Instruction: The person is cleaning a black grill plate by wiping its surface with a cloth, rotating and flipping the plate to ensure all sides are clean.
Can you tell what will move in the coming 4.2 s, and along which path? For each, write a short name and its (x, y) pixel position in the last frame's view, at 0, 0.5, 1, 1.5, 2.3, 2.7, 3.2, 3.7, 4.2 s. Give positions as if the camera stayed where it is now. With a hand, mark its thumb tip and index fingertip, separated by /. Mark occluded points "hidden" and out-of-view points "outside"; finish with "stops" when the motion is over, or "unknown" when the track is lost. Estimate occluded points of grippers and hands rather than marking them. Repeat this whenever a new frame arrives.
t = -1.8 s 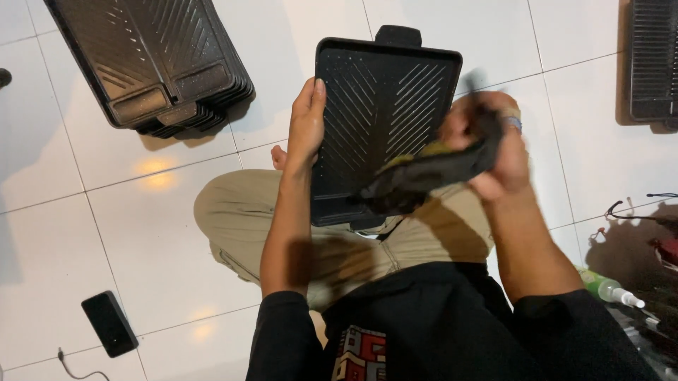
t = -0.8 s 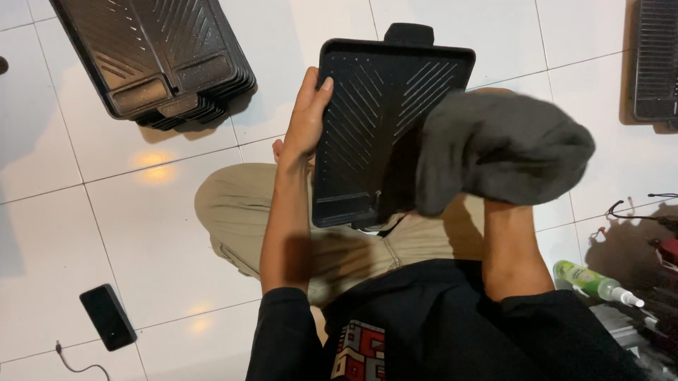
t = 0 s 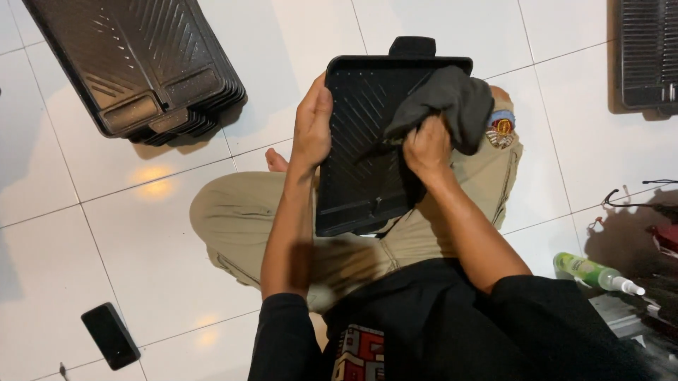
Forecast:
black grill plate: (387, 143) (382, 142) (373, 136) (377, 139) (380, 151) (379, 156) (372, 155) (374, 152) (378, 149)
gray and yellow-green cloth: (445, 106) (363, 125) (346, 156) (344, 136) (363, 92) (369, 97) (354, 127) (360, 122) (368, 146)
left hand: (319, 92)/(339, 67) (321, 88)/(342, 77) (285, 83)/(323, 51) (271, 89)/(324, 53) (286, 97)/(336, 59) (294, 97)/(345, 58) (320, 87)/(334, 56) (322, 84)/(333, 57) (332, 82)/(345, 54)
right hand: (413, 131)/(422, 123) (340, 165)/(342, 157) (327, 199)/(331, 193) (317, 200)/(317, 182) (328, 124)/(320, 100) (331, 130)/(337, 103) (335, 165)/(333, 132) (332, 160)/(340, 134) (344, 184)/(355, 179)

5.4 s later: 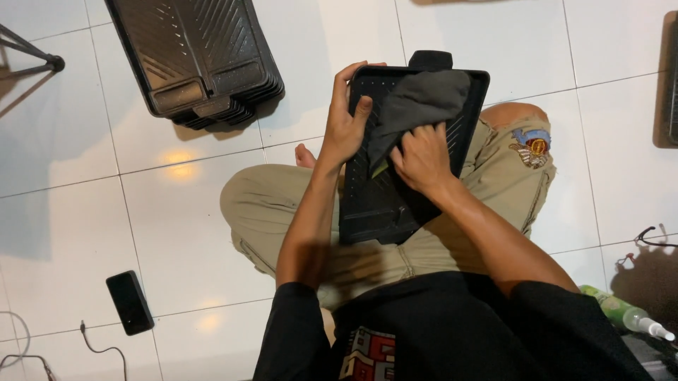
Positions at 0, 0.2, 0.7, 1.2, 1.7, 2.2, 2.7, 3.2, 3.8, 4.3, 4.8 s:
black grill plate: (408, 148) (406, 149) (393, 155) (401, 155) (426, 158) (428, 160) (425, 160) (420, 159) (419, 164) (414, 173) (432, 168)
gray and yellow-green cloth: (418, 106) (442, 142) (429, 136) (430, 131) (462, 80) (449, 85) (416, 106) (436, 108) (410, 106) (401, 119) (394, 139)
left hand: (367, 101)/(364, 66) (373, 103)/(370, 63) (366, 97)/(359, 59) (370, 101)/(371, 63) (378, 116)/(389, 68) (386, 122)/(391, 71) (368, 113)/(390, 69) (369, 115)/(388, 69) (364, 110)/(381, 71) (365, 108)/(394, 87) (380, 97)/(421, 79)
right hand: (394, 148)/(406, 148) (417, 178)/(431, 178) (401, 181)/(410, 171) (401, 168)/(419, 174) (427, 106)/(437, 119) (415, 135)/(424, 129) (376, 145)/(377, 127) (393, 138)/(398, 133) (383, 149)/(387, 144) (367, 168)/(371, 163) (362, 187)/(362, 181)

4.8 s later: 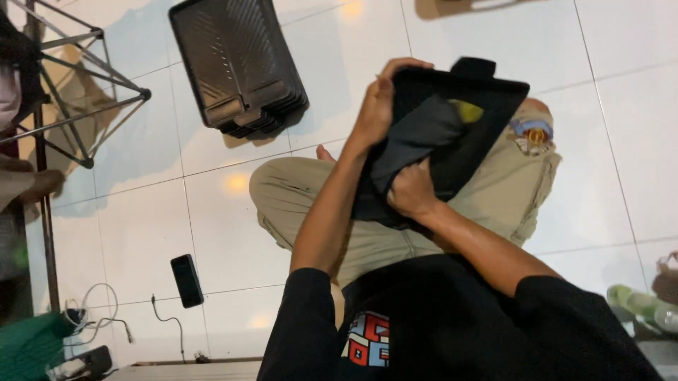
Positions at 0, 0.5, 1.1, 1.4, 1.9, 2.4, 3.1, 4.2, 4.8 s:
black grill plate: (436, 146) (432, 137) (412, 140) (410, 144) (409, 143) (401, 139) (400, 145) (416, 135) (419, 137)
gray and yellow-green cloth: (418, 132) (409, 114) (434, 122) (466, 97) (455, 109) (447, 129) (446, 98) (435, 150) (450, 140)
left hand: (376, 82)/(423, 66) (373, 65)/(399, 68) (358, 77)/(369, 80) (357, 84)/(367, 83) (356, 87)/(364, 83) (330, 89)/(345, 88) (365, 114)/(368, 108) (378, 96)/(394, 92) (380, 101)/(396, 98)
right hand: (389, 181)/(389, 174) (379, 175)/(388, 174) (403, 165)/(409, 164) (432, 140)/(441, 139) (422, 145)/(429, 141) (438, 153)/(442, 148) (455, 98)/(449, 95) (403, 159)/(413, 154) (420, 139)/(432, 129)

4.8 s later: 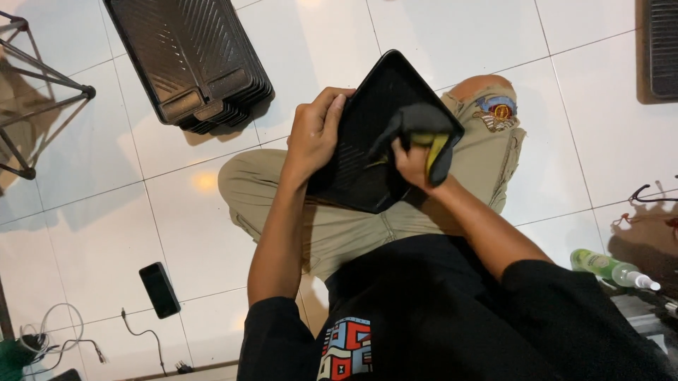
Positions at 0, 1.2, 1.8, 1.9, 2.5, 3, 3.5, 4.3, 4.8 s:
black grill plate: (381, 135) (374, 134) (375, 138) (374, 138) (363, 139) (361, 146) (350, 148) (369, 138) (373, 138)
gray and yellow-green cloth: (418, 132) (401, 116) (408, 87) (392, 101) (391, 103) (407, 87) (418, 121) (431, 118) (428, 117)
left hand: (338, 100)/(355, 96) (327, 94)/(345, 91) (284, 90)/(357, 94) (283, 85)/(362, 87) (261, 88)/(348, 83) (310, 85)/(355, 85) (317, 98)/(350, 84) (344, 106)/(350, 86) (352, 115)/(352, 93)
right hand: (388, 133)/(400, 122) (361, 159)/(358, 138) (353, 124)/(376, 87) (324, 166)/(330, 127) (364, 146)/(355, 115) (347, 128)/(362, 91) (408, 131)/(408, 104) (422, 116)/(414, 100) (435, 101)/(431, 92)

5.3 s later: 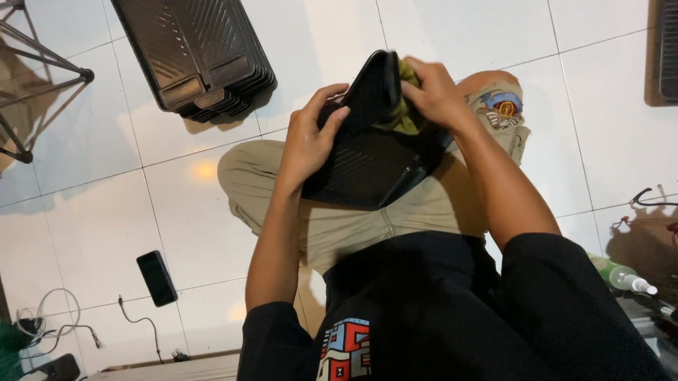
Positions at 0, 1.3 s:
black grill plate: (373, 140) (342, 117)
gray and yellow-green cloth: (400, 101) (444, 58)
left hand: (347, 111)/(348, 86) (265, 178)/(262, 167)
right hand: (391, 89)/(401, 86) (477, 30)/(453, 55)

